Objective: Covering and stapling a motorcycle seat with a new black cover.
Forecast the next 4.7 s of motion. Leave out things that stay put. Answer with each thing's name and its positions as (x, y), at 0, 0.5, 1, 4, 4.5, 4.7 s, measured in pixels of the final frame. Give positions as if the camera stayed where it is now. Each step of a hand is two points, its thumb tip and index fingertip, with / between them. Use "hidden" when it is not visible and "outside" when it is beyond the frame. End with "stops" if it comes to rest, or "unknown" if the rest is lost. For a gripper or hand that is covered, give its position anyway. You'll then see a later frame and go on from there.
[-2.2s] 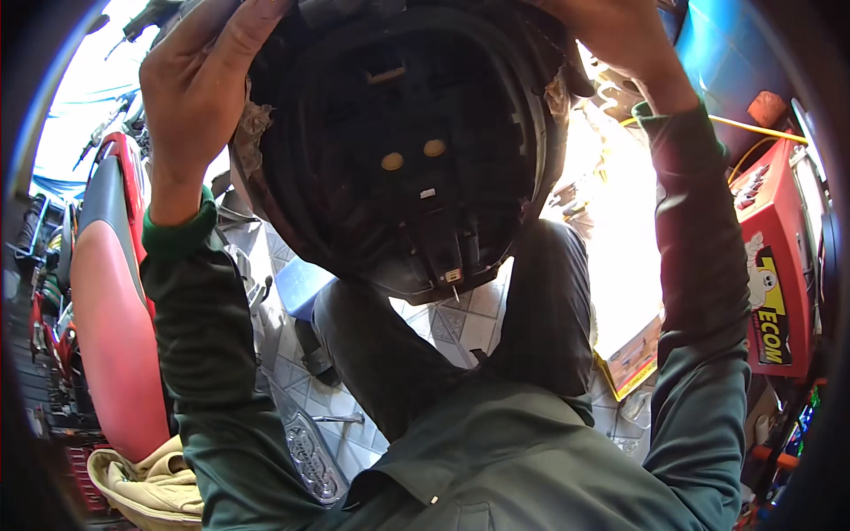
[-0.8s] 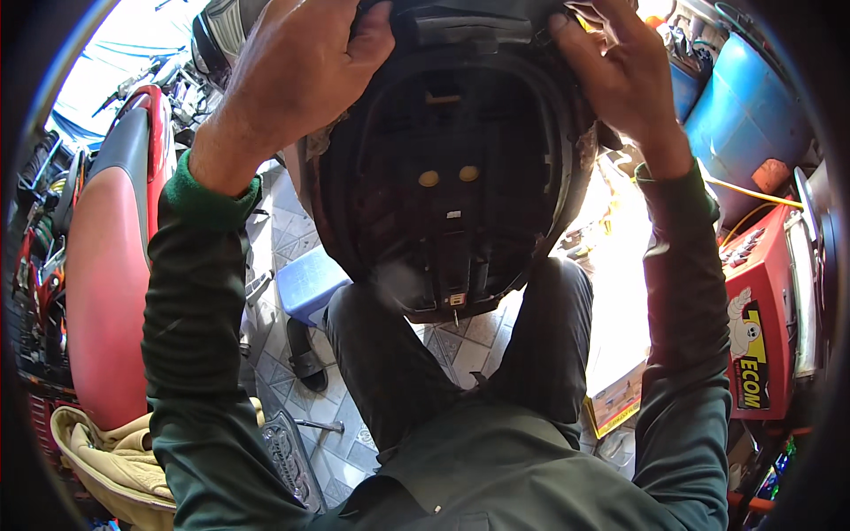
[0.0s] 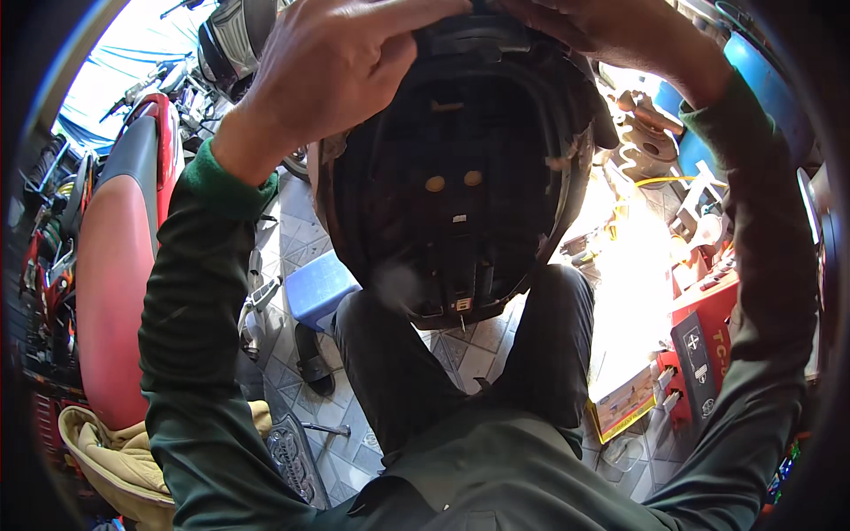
motorcycle seat with black cover: (453, 162) (452, 160) (445, 163) (456, 143) (457, 145) (453, 153)
olive-green pneumatic staple gun with air hose: hidden hidden hidden (572, 271) (646, 238) (684, 227)
left hand: (419, 28)/outside (434, 8)/outside outside outside outside outside
right hand: (506, 5)/outside (533, 36)/outside (498, 20)/outside (567, 262)/(567, 258) (660, 228)/(647, 206) (715, 211)/(689, 164)

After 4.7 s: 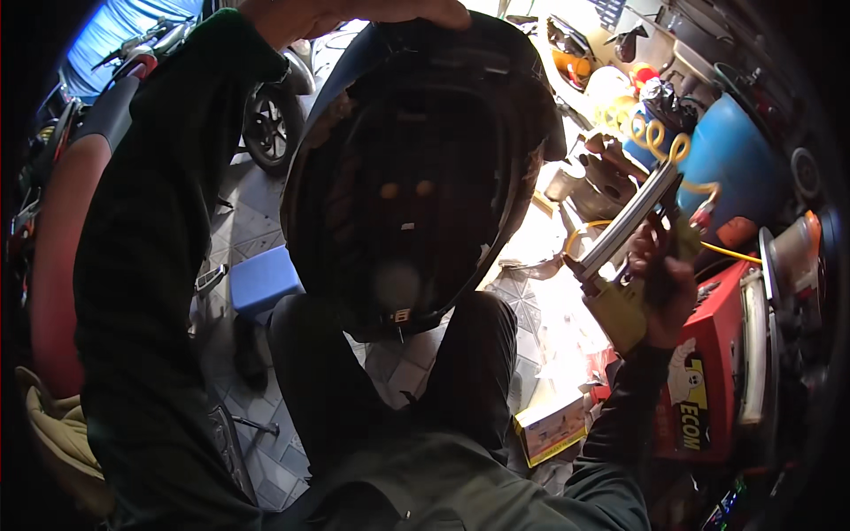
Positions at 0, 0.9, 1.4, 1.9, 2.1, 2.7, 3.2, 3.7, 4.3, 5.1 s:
olive-green pneumatic staple gun with air hose: (632, 272) (599, 67) (579, 66) (595, 76) (598, 79) (577, 88) (619, 141) (606, 101) (666, 191) (556, 113)
left hand: (456, 17)/(434, 17) (450, 19)/(422, 32) (461, 26)/(448, 29) (474, 32)/(459, 21) (462, 35)/(450, 14) (442, 38)/(447, 16) (454, 22)/(463, 13) (444, 24)/(467, 6) (413, 25)/outside (433, 47)/(450, 10)
right hand: (667, 261)/(647, 214) outside outside (685, 10)/outside (672, 2)/outside outside (698, 38)/(670, 27) unknown

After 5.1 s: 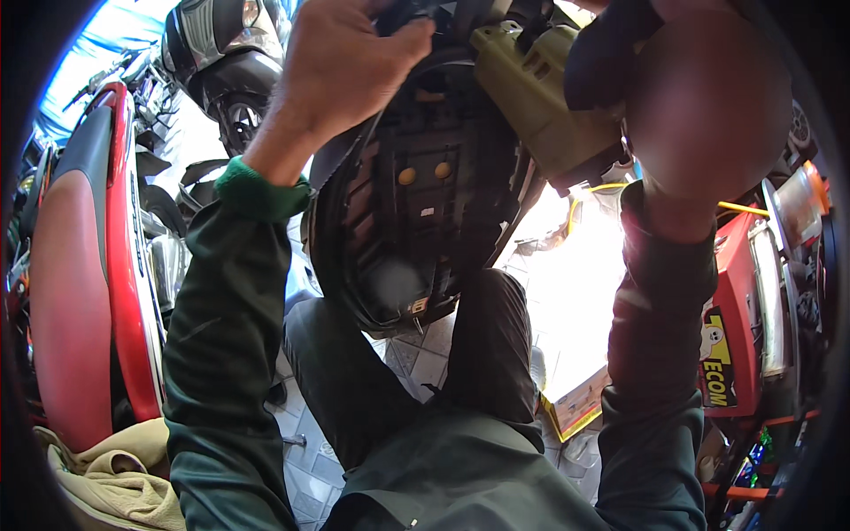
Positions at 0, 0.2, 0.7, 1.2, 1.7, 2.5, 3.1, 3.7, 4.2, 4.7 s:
motorcycle seat with black cover: (425, 162) (404, 169) (398, 170) (400, 172) (413, 157) (441, 156) (446, 166) (434, 177) (433, 177) (405, 179)
olive-green pneumatic staple gun with air hose: (574, 77) (564, 62) (541, 52) (565, 59) (670, 261) (529, 320) hidden hidden hidden hidden
left hand: (426, 21)/outside (452, 18)/outside (439, 9)/outside (438, 6)/outside outside outside (419, 27)/outside (361, 66)/outside outside outside
right hand: outside outside outside outside (716, 236)/(702, 209) (528, 330)/(538, 324) (545, 73)/(580, 15) (571, 85)/(543, 19) (530, 13)/outside (469, 47)/(446, 21)

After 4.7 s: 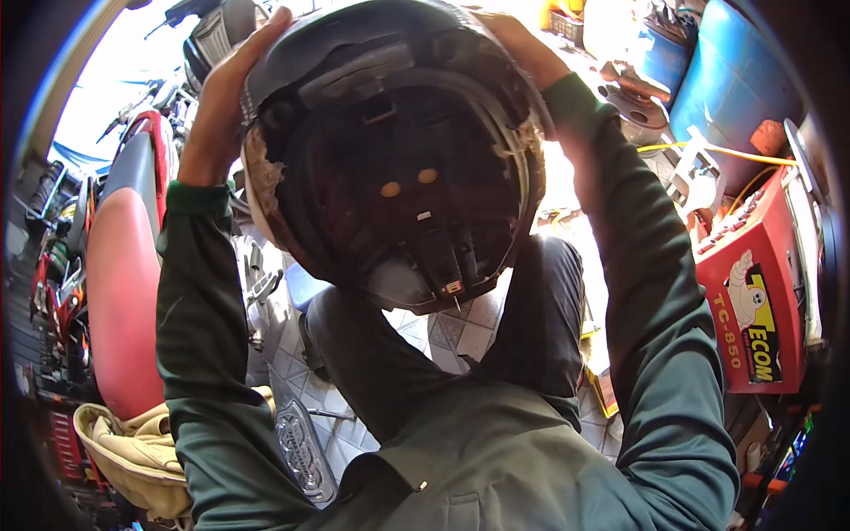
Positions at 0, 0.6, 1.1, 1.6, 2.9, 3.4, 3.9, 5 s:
motorcycle seat with black cover: (398, 153) (390, 155) (387, 154) (386, 158) (399, 150) (410, 142) (417, 136) (421, 135)
olive-green pneumatic staple gun with air hose: hidden hidden hidden hidden hidden hidden (554, 289) (662, 130)
left hand: (254, 4)/(306, 6) (287, 65)/(284, 15) (297, 59)/(308, 14) (290, 62)/outside outside unknown
right hand: (434, 29)/(412, 11) outside/(416, 3) outside (427, 3)/outside (445, 6)/outside (633, 287)/(634, 281) (541, 304)/(556, 295) (781, 107)/(729, 40)

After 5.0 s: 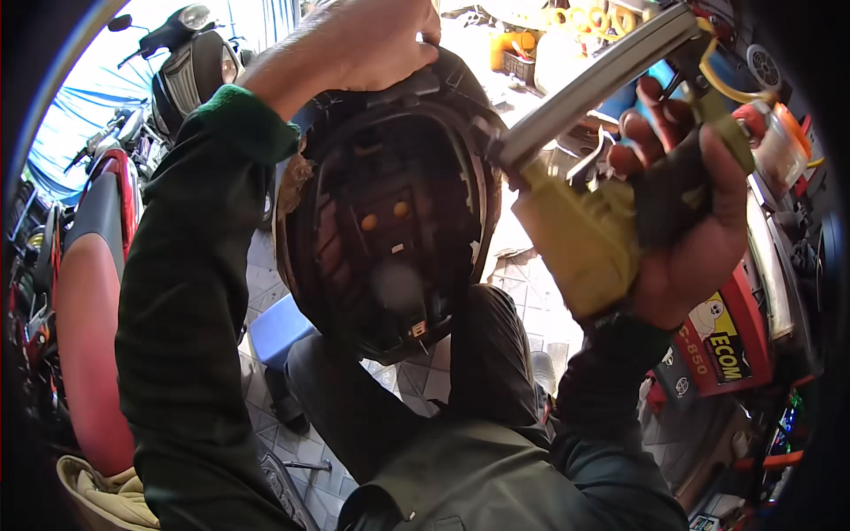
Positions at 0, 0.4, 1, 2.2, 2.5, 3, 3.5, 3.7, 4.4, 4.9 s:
motorcycle seat with black cover: (386, 202) (382, 202) (386, 199) (379, 204) (383, 202) (386, 200) (393, 196) (396, 196) (369, 202) (357, 214)
olive-green pneumatic staple gun with air hose: (614, 196) (577, 149) (544, 128) (520, 119) (512, 124) (508, 136) (528, 148) (601, 200) (484, 121) (424, 77)
left hand: (422, 43)/(411, 39) (414, 47)/(399, 53) (425, 45)/(423, 41) (444, 54)/(458, 55) (419, 43)/(458, 44) (403, 34)/(434, 34) (399, 47)/(428, 34) (338, 47)/(356, 31) (323, 74)/(310, 46) (336, 76)/(330, 62)
right hand: (732, 160)/(686, 103) (658, 85)/(631, 62) (641, 39)/(624, 36) (617, 56)/(609, 47) (613, 60)/(605, 55) (613, 58)/(609, 55) (622, 67)/(621, 63) (676, 154)/(681, 142) outside outside

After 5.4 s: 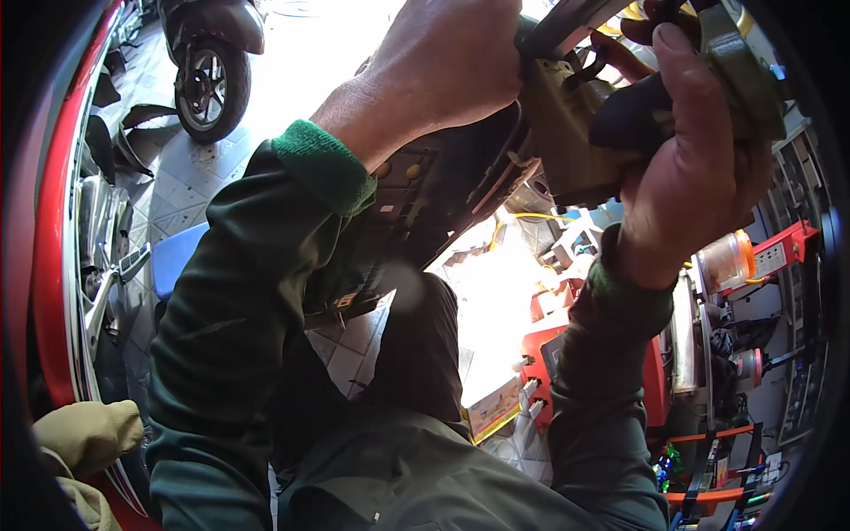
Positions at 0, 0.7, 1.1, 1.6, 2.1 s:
motorcycle seat with black cover: (414, 173) (407, 160) (402, 147) (413, 148) (431, 153)
olive-green pneumatic staple gun with air hose: (611, 109) (600, 108) (626, 270) (492, 322) (456, 328)
left hand: (491, 32)/(496, 19) (485, 19)/outside outside outside outside
right hand: (682, 52)/(678, 29) (693, 74)/(687, 54) (666, 239)/(652, 221) (487, 318)/(490, 312) (451, 339)/(463, 331)

